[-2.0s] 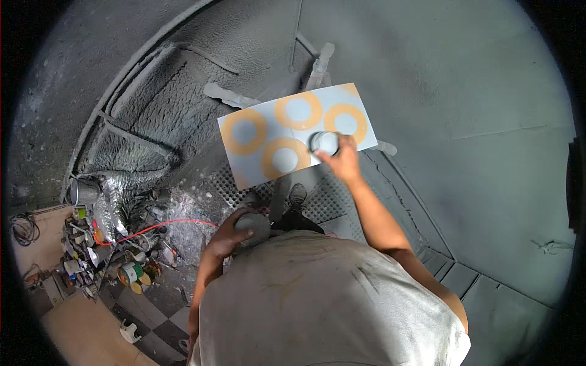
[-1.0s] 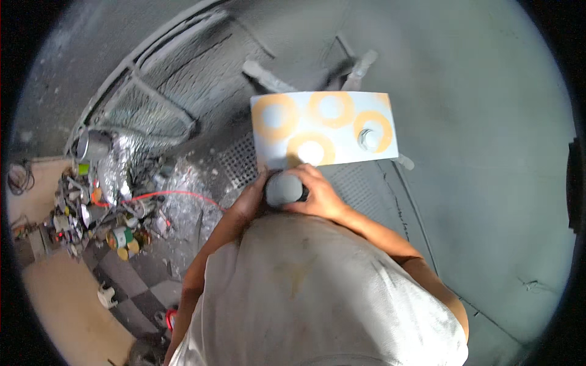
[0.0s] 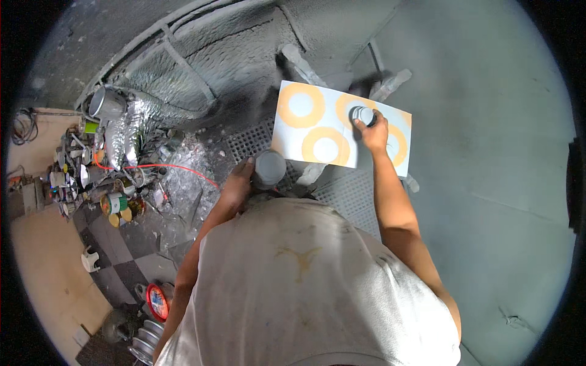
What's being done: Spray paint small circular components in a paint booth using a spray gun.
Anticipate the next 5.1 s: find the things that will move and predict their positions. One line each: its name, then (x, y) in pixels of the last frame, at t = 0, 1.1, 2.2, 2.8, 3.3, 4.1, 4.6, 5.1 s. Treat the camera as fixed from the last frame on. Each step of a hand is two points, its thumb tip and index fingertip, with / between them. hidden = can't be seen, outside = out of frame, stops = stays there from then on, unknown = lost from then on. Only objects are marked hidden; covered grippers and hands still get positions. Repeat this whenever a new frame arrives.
small round grey cap: (269, 167) (336, 145) stops
small round grey cap: hidden (282, 149) (319, 111) stops
metal spray gun with paint cup: (103, 110) (103, 110) (103, 110) (103, 110) (103, 107) (171, 151) (333, 253) (324, 257)
left hand: (253, 159)/(260, 163) (280, 153)/(279, 139) (225, 170)/(227, 170) (206, 243)/(207, 245) (100, 138)/(95, 130) (145, 193)/(145, 182) (271, 255)/(279, 247) (318, 176)/(318, 175)
right hand: (358, 123)/(376, 112) (335, 159)/(348, 135) (311, 225)/(323, 217) (280, 230)/(287, 223) (257, 260)/(268, 254) (152, 197)/(178, 180) (308, 250)/(327, 242) (305, 263)/(323, 243)

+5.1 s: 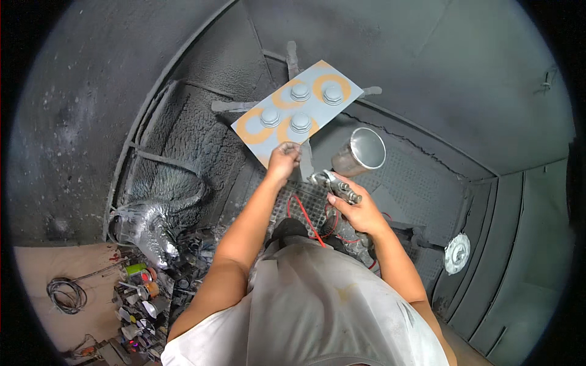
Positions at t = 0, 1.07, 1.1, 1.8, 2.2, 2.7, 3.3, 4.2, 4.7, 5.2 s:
small round grey cap: (332, 94) (332, 94) (332, 94) (308, 127) (279, 129) (273, 125) (274, 126) (263, 116) (262, 91) (267, 83)
small round grey cap: (299, 91) (299, 91) (299, 91) (303, 97) (301, 103) (300, 105) (301, 106) (298, 107) (290, 104) (290, 103)
small round grey cap: (300, 122) (300, 122) (300, 122) (269, 109) (267, 92) (272, 87) (272, 87) (281, 80) (302, 77) (309, 79)
small round grey cap: (270, 117) (270, 117) (270, 117) (267, 85) (285, 74) (294, 72) (293, 72) (307, 74) (326, 88) (329, 96)
metal spray gun with paint cup: (341, 179) (336, 156) (342, 153) (348, 149) (339, 167) (356, 165) (324, 171) (371, 131) (349, 157) (389, 145)
rectangular board with orange rings: (295, 111) (295, 111) (295, 111) (290, 108) (288, 107) (289, 104) (289, 104) (290, 101) (295, 95) (300, 96)
left hand: (300, 149)/(300, 149) (284, 197)/(290, 185) (282, 197)/(288, 185) (240, 175)/(234, 165) (264, 190)/(262, 183) (245, 176)/(241, 171) (248, 178)/(242, 172) (216, 150)/(219, 150) (269, 182)/(266, 178) (248, 170)/(242, 165)
right hand: (333, 198)/(332, 173) (324, 168)/(333, 149) (332, 164)/(340, 149) (336, 159)/(343, 144) (331, 177)/(336, 156) (342, 176)/(351, 158) (317, 186)/(320, 168) (354, 141)/(363, 127) (334, 167)/(343, 153) (373, 153)/(383, 140)

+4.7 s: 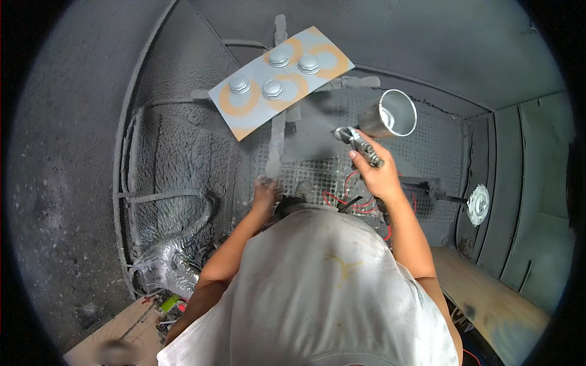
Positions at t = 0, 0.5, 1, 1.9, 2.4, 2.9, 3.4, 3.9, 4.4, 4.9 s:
small round grey cap: (239, 85) (242, 73) (231, 77) (275, 52) (298, 52) (292, 52) (291, 52) (316, 76) (319, 95) (314, 95)
small round grey cap: (272, 89) (271, 87) (263, 87) (271, 81) (277, 79) (272, 78) (270, 76) (279, 75) (287, 78) (283, 77)
small round grey cap: (279, 58) (286, 56) (275, 55) (311, 74) (312, 90) (308, 89) (304, 91) (281, 110) (269, 111) (264, 110)
small round grey cap: (309, 63) (313, 70) (304, 66) (308, 103) (292, 115) (288, 115) (280, 115) (248, 108) (244, 94) (241, 93)
metal spray gun with paint cup: (363, 141) (403, 119) (305, 116) (429, 127) (374, 175) (404, 112) (341, 119) (416, 118) (385, 157) (372, 141)
rectangular board with orange rings: (276, 79) (280, 77) (267, 78) (294, 86) (295, 93) (291, 91) (285, 91) (277, 97) stops
left hand: (277, 180)/(271, 176) (250, 173)/(242, 169) (259, 174)/(249, 171) (281, 179)/(279, 173) (242, 175)/(242, 171) (240, 173)/(239, 169) (227, 167)/(227, 162) (267, 177)/(268, 173) (246, 173)/(240, 169) (246, 172)/(239, 168)
right hand: (351, 156)/(354, 136) (388, 130)/(393, 113) (297, 133)/(298, 115) (413, 135)/(418, 118) (365, 190)/(365, 168) (388, 121)/(394, 104) (331, 135)/(332, 116) (401, 127)/(406, 112) (372, 171)/(374, 152) (359, 153)/(362, 135)

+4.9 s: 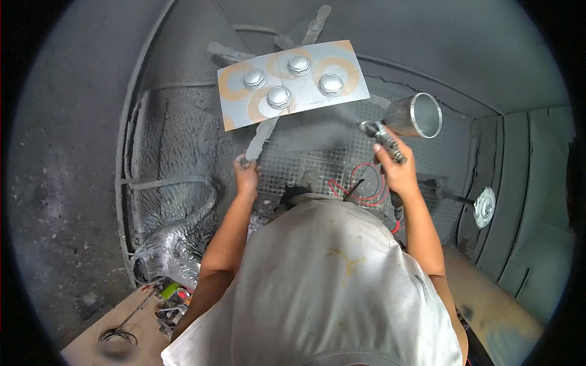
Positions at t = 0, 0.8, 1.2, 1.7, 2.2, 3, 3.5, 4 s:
small round grey cap: (331, 85) (327, 90) (301, 106) (276, 106) (276, 106) (273, 107) (251, 86) (253, 64)
small round grey cap: (299, 65) (299, 66) (299, 71) (297, 76) (297, 76) (298, 78) (289, 78) (283, 75)
small round grey cap: (278, 97) (274, 95) (260, 82) (260, 65) (260, 66) (263, 63) (276, 48) (298, 45)
small round grey cap: (255, 79) (253, 73) (261, 54) (279, 42) (279, 43) (285, 41) (308, 43) (327, 58)
metal spray gun with paint cup: (388, 136) (334, 145) (367, 169) (393, 128) (345, 137) (364, 64) (355, 135) (420, 107)
rectangular board with orange rings: (291, 83) (288, 81) (284, 83) (283, 79) (282, 78) (285, 77) (283, 70) (293, 66)
left hand: (254, 160)/(247, 156) (239, 150)/(231, 147) (291, 176)/(292, 170) (265, 168)/(259, 164) (262, 167)/(256, 163) (251, 165)/(247, 162) (267, 163)/(268, 164) (263, 164)/(260, 163)
right hand: (375, 148)/(378, 130) (326, 165)/(324, 140) (359, 185)/(356, 162) (381, 140)/(384, 123) (336, 151)/(333, 130) (352, 76)/(354, 63) (347, 149)/(347, 129) (406, 116)/(411, 100)

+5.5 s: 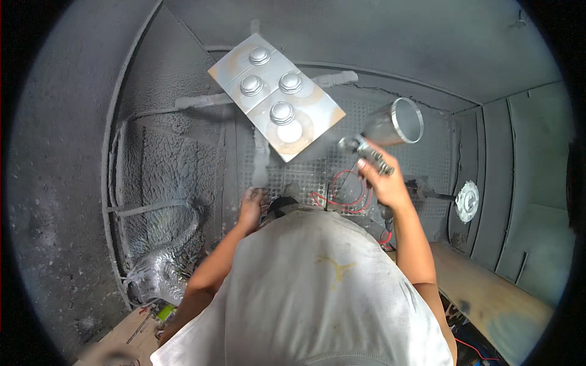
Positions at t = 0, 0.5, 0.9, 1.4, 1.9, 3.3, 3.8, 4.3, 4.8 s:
small round grey cap: (259, 57) (282, 60) (297, 70) (304, 91) (289, 115) (237, 66) (283, 58) (283, 60) (223, 94)
small round grey cap: (251, 85) (255, 80) (261, 80) (269, 82) (270, 86) (252, 90) (259, 81) (260, 82) (257, 95)
small round grey cap: (290, 83) (285, 102) (277, 111) (260, 117) (238, 110) (283, 67) (291, 98) (292, 99) (259, 63)
small round grey cap: (282, 113) (257, 122) (243, 120) (231, 106) (226, 86) (298, 93) (265, 121) (267, 122) (290, 66)
metal spray gun with paint cup: (370, 149) (385, 136) (331, 165) (382, 139) (347, 150) (336, 124) (340, 136) (393, 141) (380, 140)
rectangular board with orange rings: (273, 92) (268, 99) (266, 103) (263, 102) (258, 99) (269, 84) (274, 98) (274, 99) (259, 85)
left hand: (260, 191)/(258, 187) (207, 172)/(200, 168) (224, 179)/(225, 176) (253, 185)/(250, 182) (194, 160)/(198, 159) (184, 167)/(198, 166) (207, 164)/(215, 164) (222, 171)/(209, 169) (270, 233)/(268, 221)
right hand: (359, 162)/(360, 142) (372, 150)/(376, 130) (326, 182)/(322, 159) (364, 149)/(370, 135) (336, 163)/(340, 143) (322, 137)/(327, 118) (329, 150)/(332, 129) (382, 149)/(386, 133) (368, 150)/(372, 129)

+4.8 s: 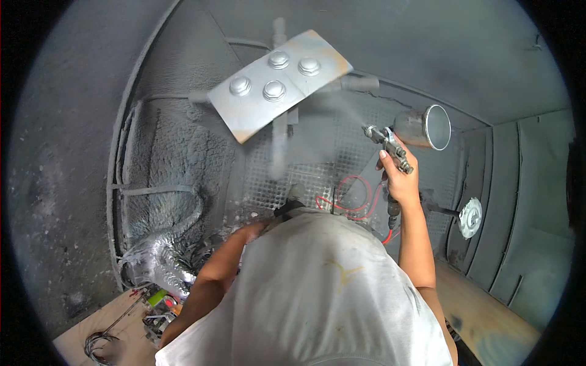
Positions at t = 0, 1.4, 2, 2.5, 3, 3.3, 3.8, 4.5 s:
small round grey cap: (240, 86) (242, 78) (310, 106) (286, 53) (242, 96) (275, 120) (317, 71) (241, 87)
small round grey cap: (274, 91) (272, 89) (287, 81) (272, 79) (277, 92) (286, 88) (281, 77) (275, 90)
small round grey cap: (279, 59) (285, 59) (259, 107) (310, 86) (269, 62) (248, 86) (294, 108) (278, 59)
small round grey cap: (309, 66) (313, 70) (243, 84) (295, 113) (301, 60) (259, 61) (260, 113) (308, 65)
metal spray gun with paint cup: (393, 145) (374, 164) (363, 178) (399, 155) (374, 172) (388, 156) (393, 152) (399, 157)
rectangular board with orange rings: (277, 81) (280, 80) (276, 95) (291, 93) (274, 84) (273, 93) (283, 99) (277, 82)
left hand: (272, 229)/(271, 218) (273, 214)/(276, 221) (272, 220)/(275, 219) (270, 229)/(273, 216) (268, 227)/(272, 216) (268, 229)/(269, 216) (264, 226)/(264, 217) (232, 190)/(247, 190)
right hand: (381, 153)/(386, 134) (365, 175)/(367, 155) (355, 191)/(355, 170) (386, 164)/(392, 145) (363, 184)/(367, 163) (373, 168)/(379, 146) (377, 164)/(385, 143) (387, 164)/(393, 147)

